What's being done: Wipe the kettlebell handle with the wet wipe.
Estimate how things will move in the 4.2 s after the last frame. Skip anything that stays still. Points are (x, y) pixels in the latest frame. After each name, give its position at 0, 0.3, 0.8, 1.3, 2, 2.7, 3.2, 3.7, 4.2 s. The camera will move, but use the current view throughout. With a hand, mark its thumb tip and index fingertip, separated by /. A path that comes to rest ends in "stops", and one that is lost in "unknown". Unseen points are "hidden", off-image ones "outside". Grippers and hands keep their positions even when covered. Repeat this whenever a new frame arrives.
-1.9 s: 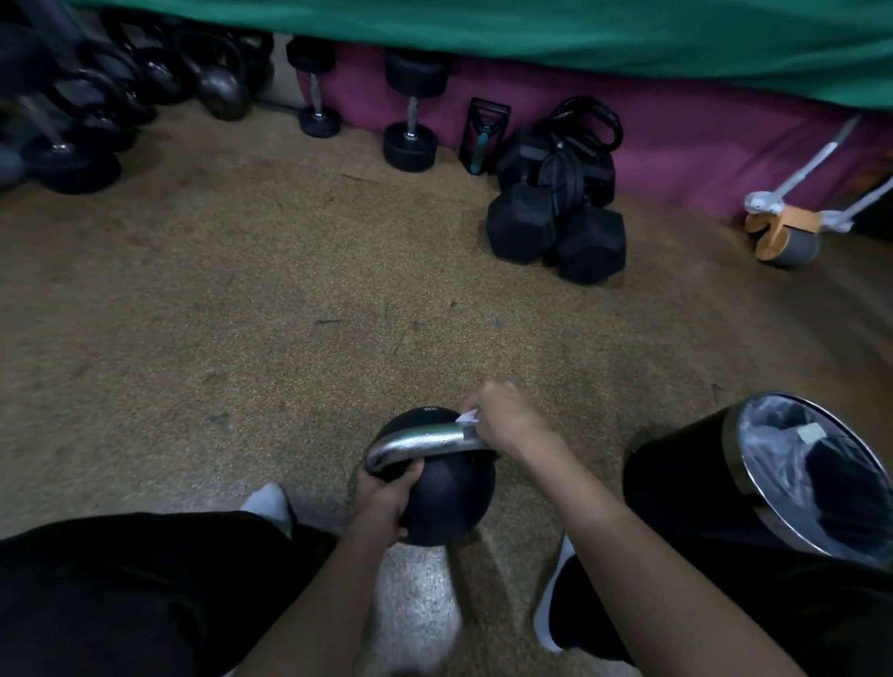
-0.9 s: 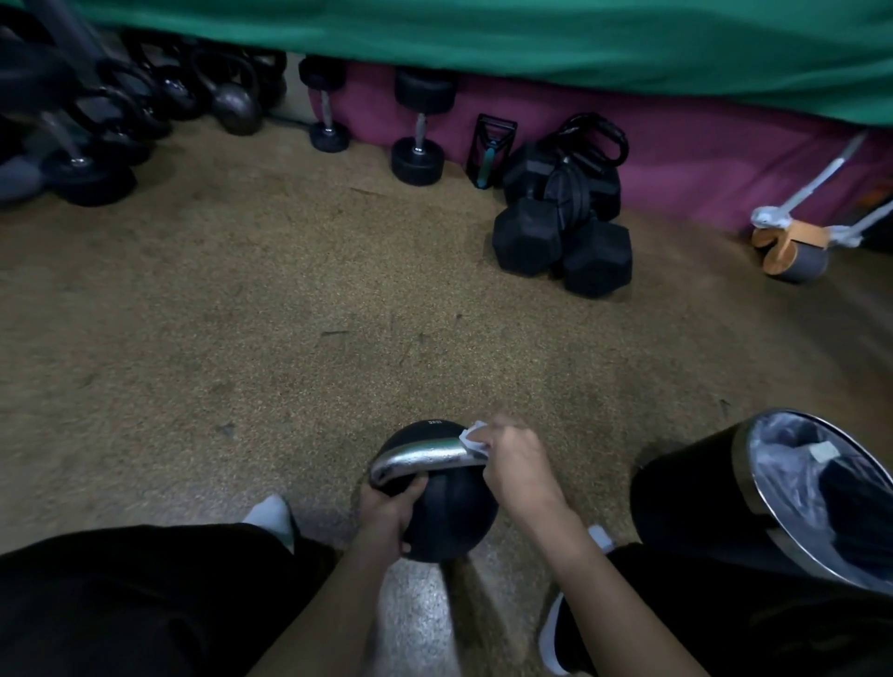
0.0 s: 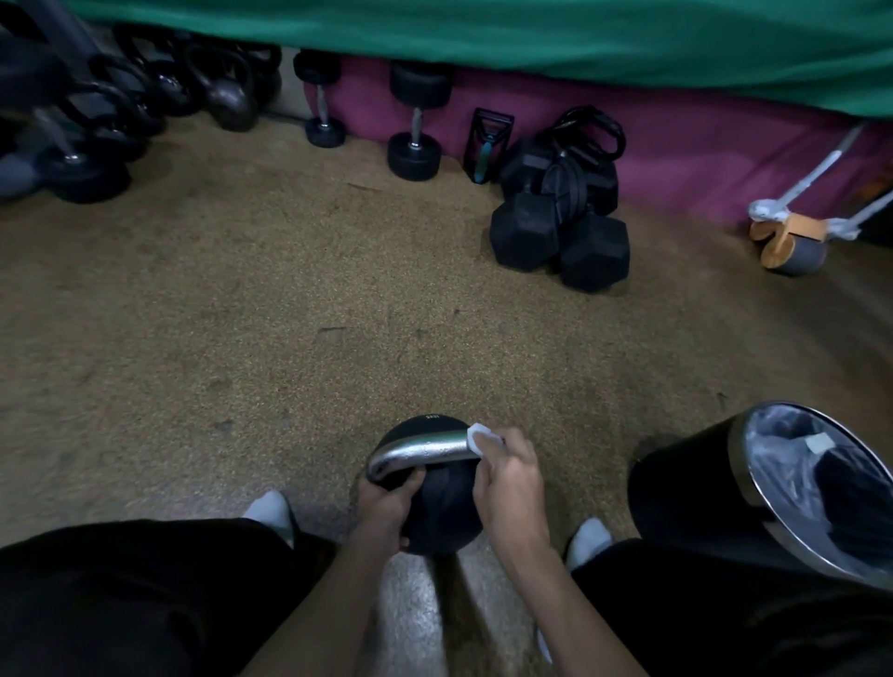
white wet wipe: (477, 438) (472, 445) (474, 455) (479, 455) (471, 459) (473, 429) (460, 431) (456, 424) (464, 423)
right hand: (487, 460)/(469, 442) (473, 478)/(463, 441) (475, 476)/(469, 446) (477, 476)/(471, 445) (470, 469)/(462, 453) (476, 446)/(463, 441) (473, 432)/(461, 428) (466, 427)/(450, 429) (469, 424)/(462, 426)

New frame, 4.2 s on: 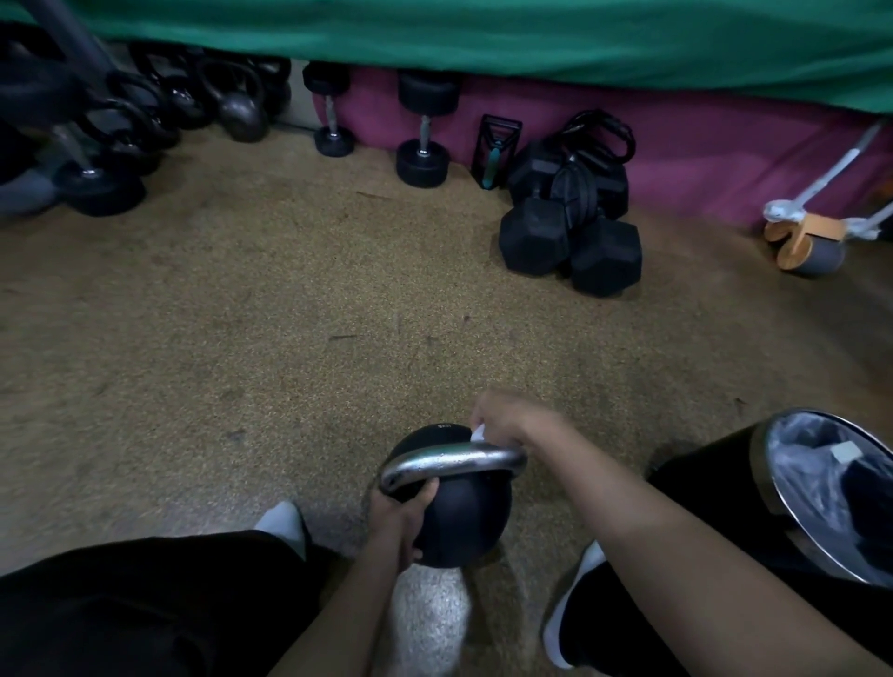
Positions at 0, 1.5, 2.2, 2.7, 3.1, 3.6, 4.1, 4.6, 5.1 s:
white wet wipe: (477, 434) (473, 435) (475, 438) (473, 444) (474, 450) (483, 449) (474, 452) (473, 467) (481, 467)
left hand: (439, 480)/(400, 478) (441, 476)/(403, 483) (440, 480)/(402, 482) (441, 477)/(409, 481) stops
right hand: (483, 435)/(475, 437) (478, 435)/(469, 436) (483, 444)/(466, 440) (493, 450)/(464, 433) (492, 467)/(464, 451) (493, 479)/(472, 456) (467, 481)/(466, 447) (464, 486)/(461, 471) (478, 487)/(474, 460)

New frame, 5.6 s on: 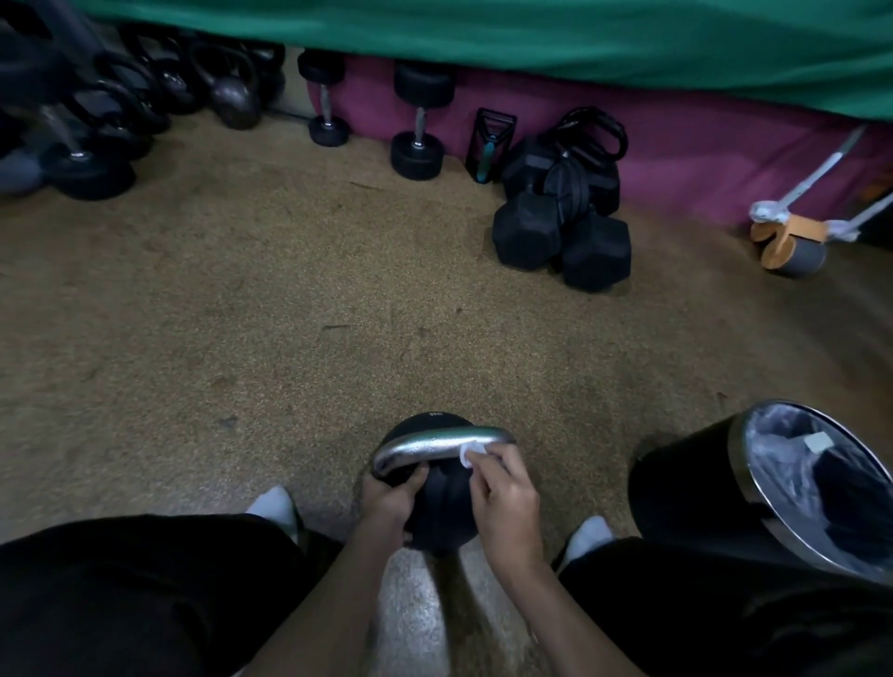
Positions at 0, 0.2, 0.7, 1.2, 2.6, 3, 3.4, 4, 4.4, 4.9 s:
white wet wipe: (470, 452) (456, 453) (456, 434) (462, 425) (459, 424) (455, 422) (456, 423) (450, 427) (452, 429) (446, 437)
right hand: (472, 467)/(464, 453) (457, 463)/(452, 452) (451, 448)/(447, 438) (474, 431)/(457, 430) (465, 418)/(458, 411) (467, 415)/(453, 419) (462, 415)/(453, 406) (460, 425)/(449, 416) (467, 432)/(449, 425) (458, 458)/(439, 448)

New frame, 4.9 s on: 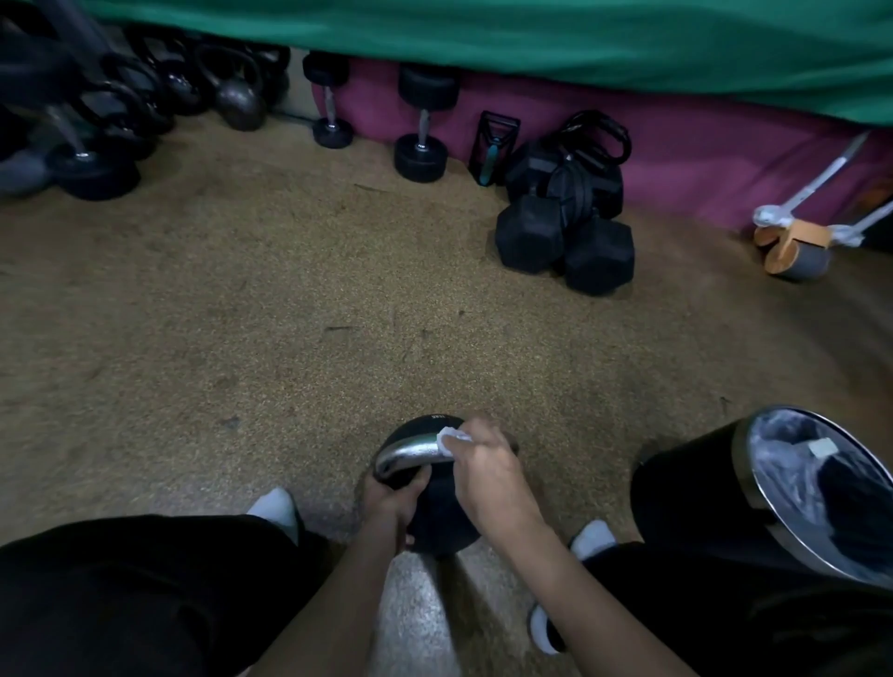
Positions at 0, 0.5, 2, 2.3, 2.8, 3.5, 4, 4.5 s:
right hand: (461, 461)/(442, 451) (456, 464)/(449, 449) (448, 462)/(442, 456) (446, 465)/(439, 454) (455, 442)/(436, 433) (452, 427)/(435, 422) (454, 421)/(452, 418) (462, 423)/(458, 422)

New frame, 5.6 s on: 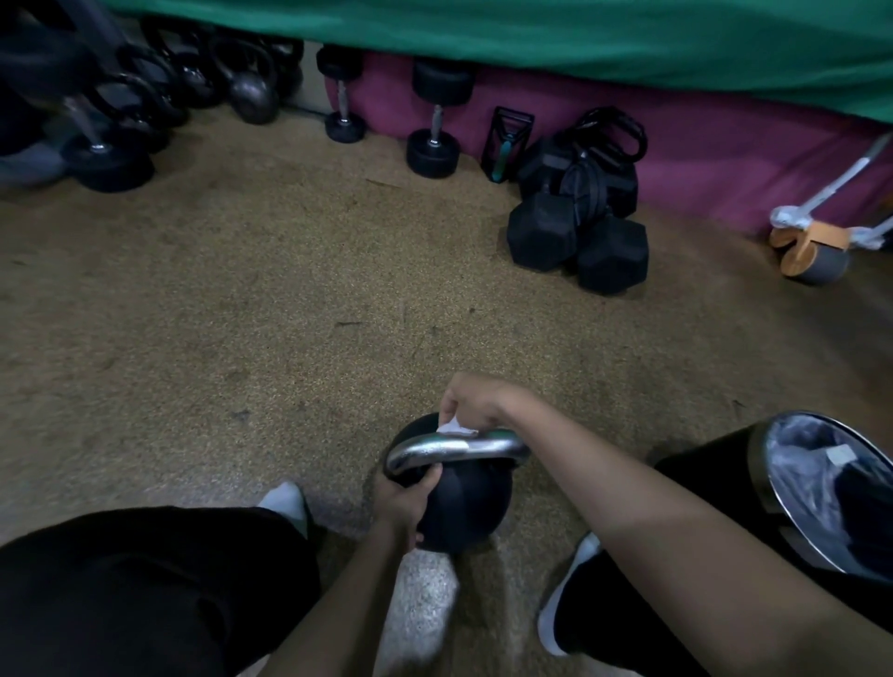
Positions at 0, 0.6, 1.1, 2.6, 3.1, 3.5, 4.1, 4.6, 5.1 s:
white wet wipe: (453, 426) (455, 427) (447, 436) (463, 448) (444, 459) (438, 458) (446, 459) (430, 442) (431, 431)
right hand: (462, 417)/(444, 426) (455, 426)/(451, 425) (463, 433)/(444, 424) (466, 460)/(460, 450) (457, 477)/(446, 467) (452, 474)/(443, 465) (461, 480)/(443, 467) (454, 453)/(430, 450) (443, 437)/(425, 432)

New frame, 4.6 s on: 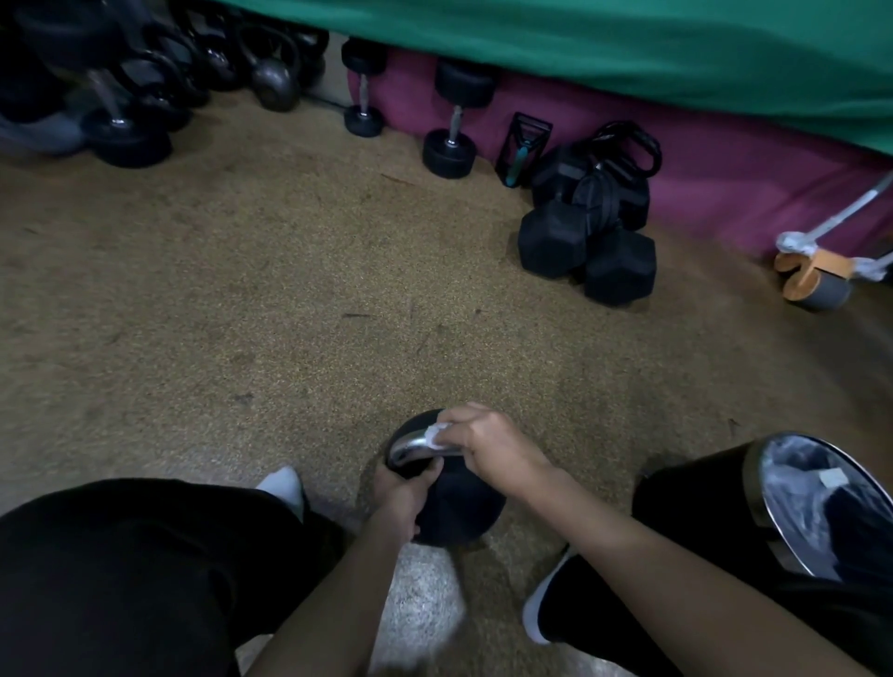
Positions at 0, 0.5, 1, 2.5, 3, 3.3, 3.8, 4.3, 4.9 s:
white wet wipe: (435, 436) (437, 425) (437, 429) (461, 426) (444, 425) (439, 425) (433, 429) (440, 427) (418, 450)
right hand: (459, 448)/(435, 444) (448, 431)/(431, 426) (452, 432)/(434, 429) (454, 429)/(444, 429) (441, 425)/(433, 427) (442, 421)/(435, 426) (437, 420)/(428, 423) (448, 433)/(432, 424) (439, 461)/(429, 457)

